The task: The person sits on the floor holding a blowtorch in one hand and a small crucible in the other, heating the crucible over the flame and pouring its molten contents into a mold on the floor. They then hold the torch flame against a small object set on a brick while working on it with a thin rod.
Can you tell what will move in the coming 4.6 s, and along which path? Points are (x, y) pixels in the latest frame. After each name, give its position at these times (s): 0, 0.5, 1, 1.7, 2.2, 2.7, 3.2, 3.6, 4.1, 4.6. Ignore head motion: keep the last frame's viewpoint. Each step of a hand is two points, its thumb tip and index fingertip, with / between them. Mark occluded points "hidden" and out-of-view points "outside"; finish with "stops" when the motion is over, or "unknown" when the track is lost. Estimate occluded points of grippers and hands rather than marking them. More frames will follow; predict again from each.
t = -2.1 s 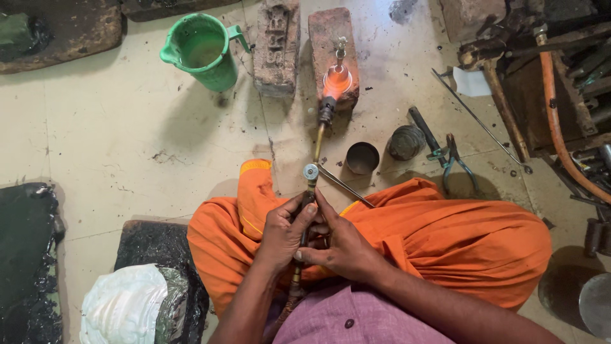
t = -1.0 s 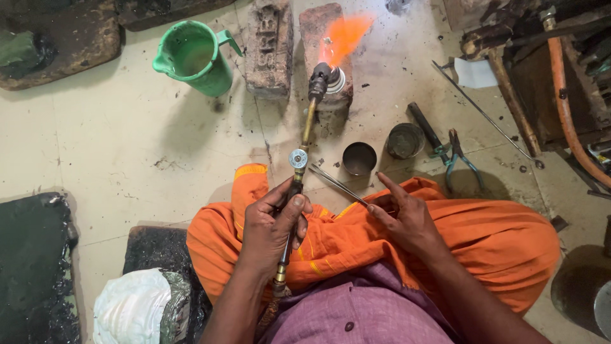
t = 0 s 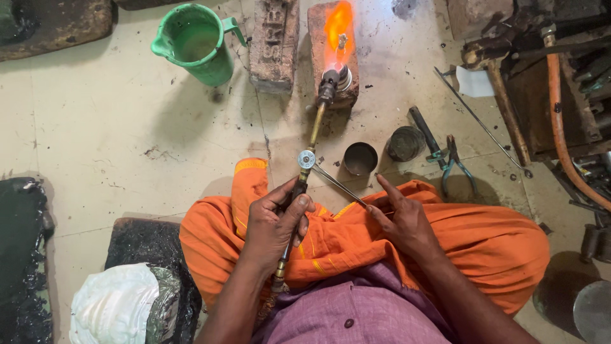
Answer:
brass gas blowtorch: (306, 160) (312, 164) (314, 163) (307, 155) (309, 161) (308, 159) (307, 160) (311, 163) (306, 160) (311, 172)
left hand: (305, 197)/(307, 176) (308, 200)/(307, 182) (309, 198)/(309, 181) (305, 195)/(307, 174) (308, 199)/(306, 180) (307, 197)/(306, 177) (306, 198)/(306, 178) (308, 200)/(308, 181) (306, 200)/(306, 176) (310, 207)/(308, 190)

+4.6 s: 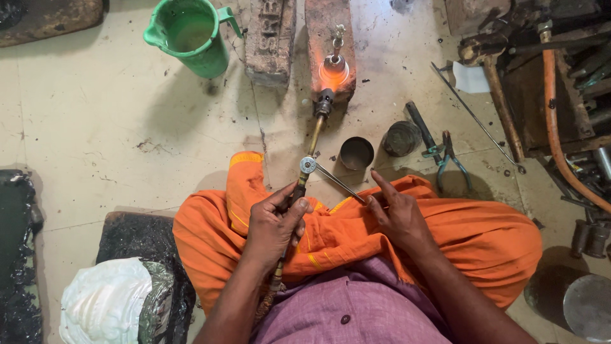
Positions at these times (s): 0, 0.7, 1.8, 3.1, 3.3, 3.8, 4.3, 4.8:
brass gas blowtorch: (307, 165) (303, 158) (305, 158) (306, 159) (306, 162) (309, 165) (311, 156) (312, 150)
left hand: (305, 201)/(304, 183) (303, 196)/(303, 175) (303, 197)/(303, 176) (305, 198)/(304, 177) (305, 201)/(304, 180) (305, 202)/(304, 184) (308, 194)/(308, 176) (305, 188)/(308, 175)
right hand: (369, 200)/(374, 169) (369, 199)/(374, 170) (369, 200)/(374, 171) (369, 200)/(374, 171) (369, 200)/(374, 172) (370, 201)/(374, 173) (340, 190)/(354, 152) (306, 163)/(312, 130)

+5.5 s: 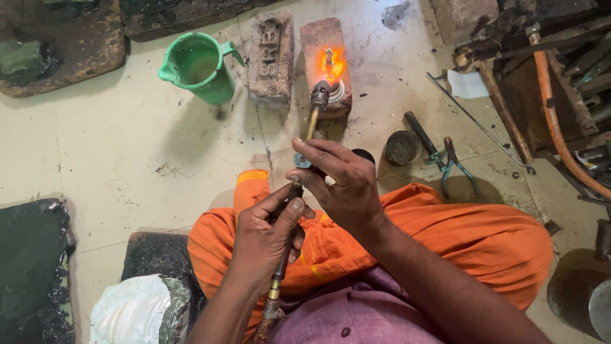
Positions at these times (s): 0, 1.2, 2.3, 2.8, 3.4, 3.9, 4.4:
brass gas blowtorch: (303, 162) (298, 164) (296, 169) (294, 173) (291, 174) (304, 183) (293, 180)
left hand: (298, 201)/(303, 186) (293, 204)/(299, 186) (291, 207)/(296, 184) (290, 210)/(295, 188) (288, 211)/(294, 188) (298, 216)/(301, 199) (290, 217)/(294, 193)
right hand: (292, 175)/(295, 142) (362, 211)/(365, 193) (358, 208)/(360, 191) stops

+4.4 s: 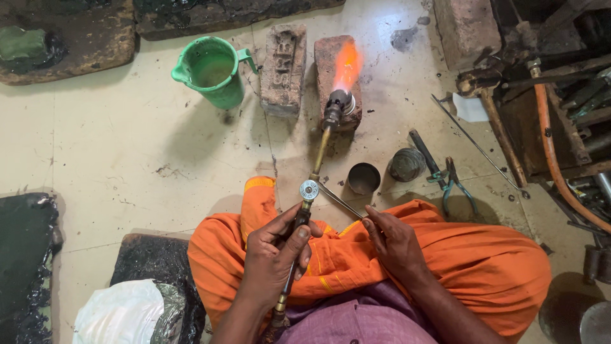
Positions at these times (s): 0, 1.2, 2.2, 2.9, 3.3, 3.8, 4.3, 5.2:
left hand: (306, 227)/(308, 203) (313, 228)/(315, 206) (310, 230)/(313, 206) (310, 230)/(312, 206) (314, 237)/(309, 209) stops

